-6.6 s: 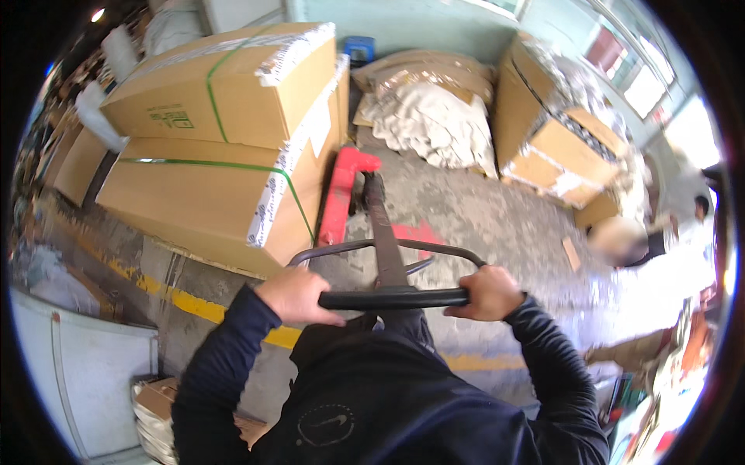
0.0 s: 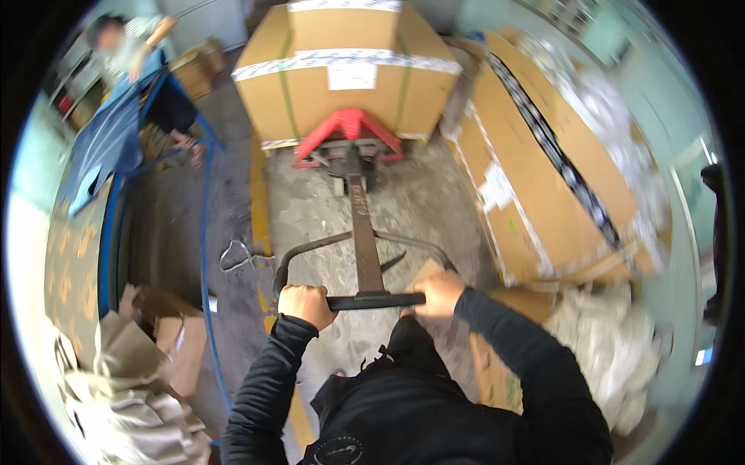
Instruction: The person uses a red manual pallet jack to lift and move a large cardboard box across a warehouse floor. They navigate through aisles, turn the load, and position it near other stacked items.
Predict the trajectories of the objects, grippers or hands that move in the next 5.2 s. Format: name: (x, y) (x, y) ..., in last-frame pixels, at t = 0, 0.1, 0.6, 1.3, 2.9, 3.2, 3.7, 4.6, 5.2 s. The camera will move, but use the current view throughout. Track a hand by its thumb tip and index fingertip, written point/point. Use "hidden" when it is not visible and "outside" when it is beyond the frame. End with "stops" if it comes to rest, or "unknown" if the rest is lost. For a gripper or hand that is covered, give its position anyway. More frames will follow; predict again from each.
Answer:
red manual pallet jack: (353, 151) (353, 160) (412, 300) outside outside outside hidden hidden hidden
stack of large green-strapped cardboard boxes: (347, 60) (349, 66) (442, 183) outside hidden hidden hidden hidden hidden
left hand: (329, 301)/(319, 297) (328, 313)/(318, 308) (296, 392)/(283, 380) outside outside unknown
right hand: (420, 303)/(422, 291) (420, 317)/(422, 303) (383, 402)/(386, 393) outside outside outside unknown

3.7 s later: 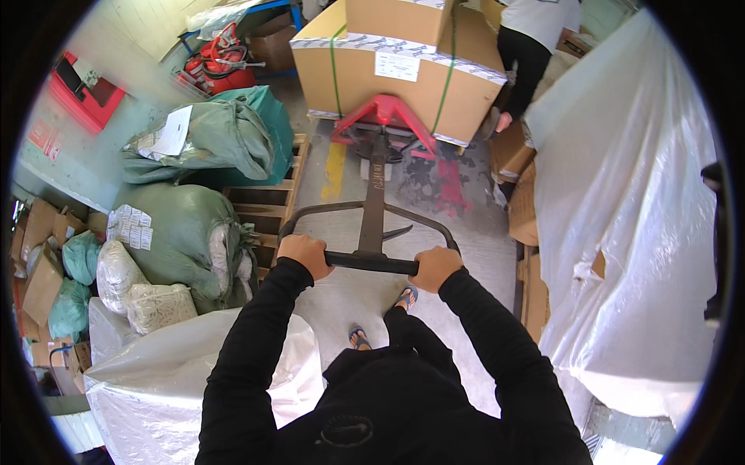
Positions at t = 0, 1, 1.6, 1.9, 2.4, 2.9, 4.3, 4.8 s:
red manual pallet jack: (381, 139) (434, 194) (383, 74) (381, 43) (387, 72) (406, 77) (454, 214) (404, 286)
stack of large green-strapped cardboard boxes: (399, 52) (466, 79) (384, 13) (386, 6) (389, 26) (417, 29) (481, 91) (435, 136)
left hand: (329, 266)/(315, 259) (342, 277)/(337, 271) outside outside outside (332, 9)/(316, 10) (406, 359)/(385, 347) (332, 418)/(316, 400)
right hand: (414, 277)/(421, 271) (468, 284)/(481, 272) outside/(485, 4) outside/(490, 11) outside/(483, 5) (459, 6)/(464, 17) (492, 340)/(492, 328) (428, 420)/(435, 408)

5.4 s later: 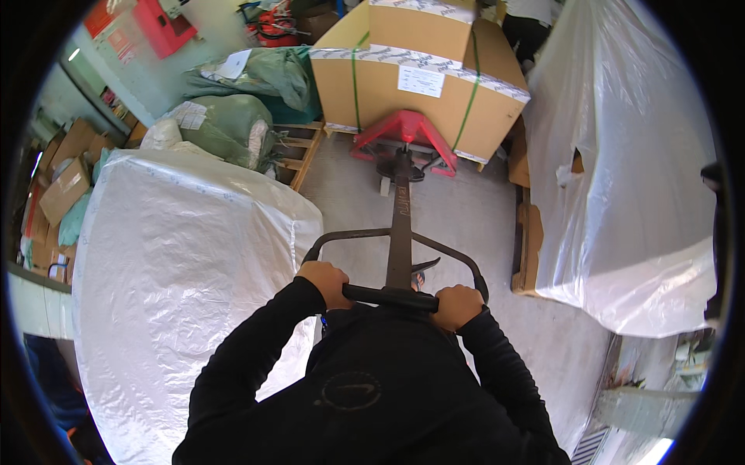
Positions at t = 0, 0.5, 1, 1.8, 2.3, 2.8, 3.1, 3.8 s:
red manual pallet jack: (403, 155) (417, 210) (406, 319) (464, 422) outside outside outside outside
stack of large green-strapped cardboard boxes: (424, 64) (446, 90) (439, 215) (521, 394) outside outside outside outside
left hand: (349, 304)/(334, 293) (358, 381)/(340, 369) (435, 442)/(419, 428) outside outside outside outside outside
right hand: (431, 313)/(439, 306) (437, 380)/(444, 371) (502, 417)/(504, 411) (552, 438)/(554, 431) outside outside outside outside

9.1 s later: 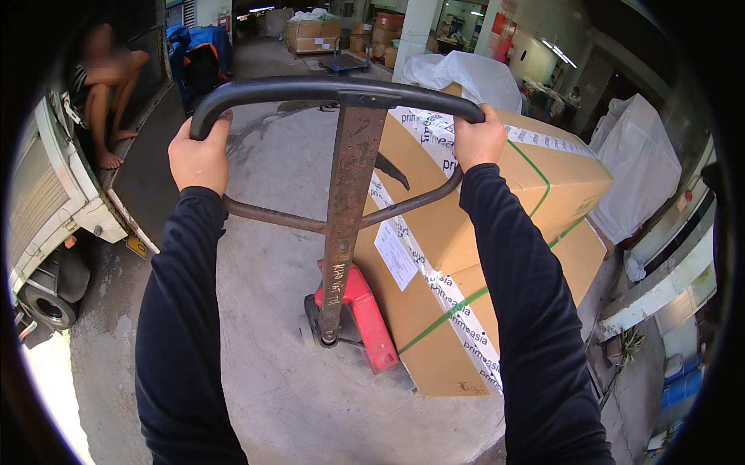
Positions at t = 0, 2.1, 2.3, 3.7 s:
red manual pallet jack: (343, 296) (394, 94) (412, 106) (493, 169)
stack of large green-strapped cardboard boxes: (477, 238) (440, 83) (460, 95) (532, 145)
left hand: (226, 111)/(217, 123) (459, 81)/(462, 83) (483, 91)/(485, 91) (574, 148)/(572, 149)
right hand: (458, 112)/(471, 112) (425, 74)/(427, 73) (439, 75)/(442, 77) (595, 173)/(599, 182)

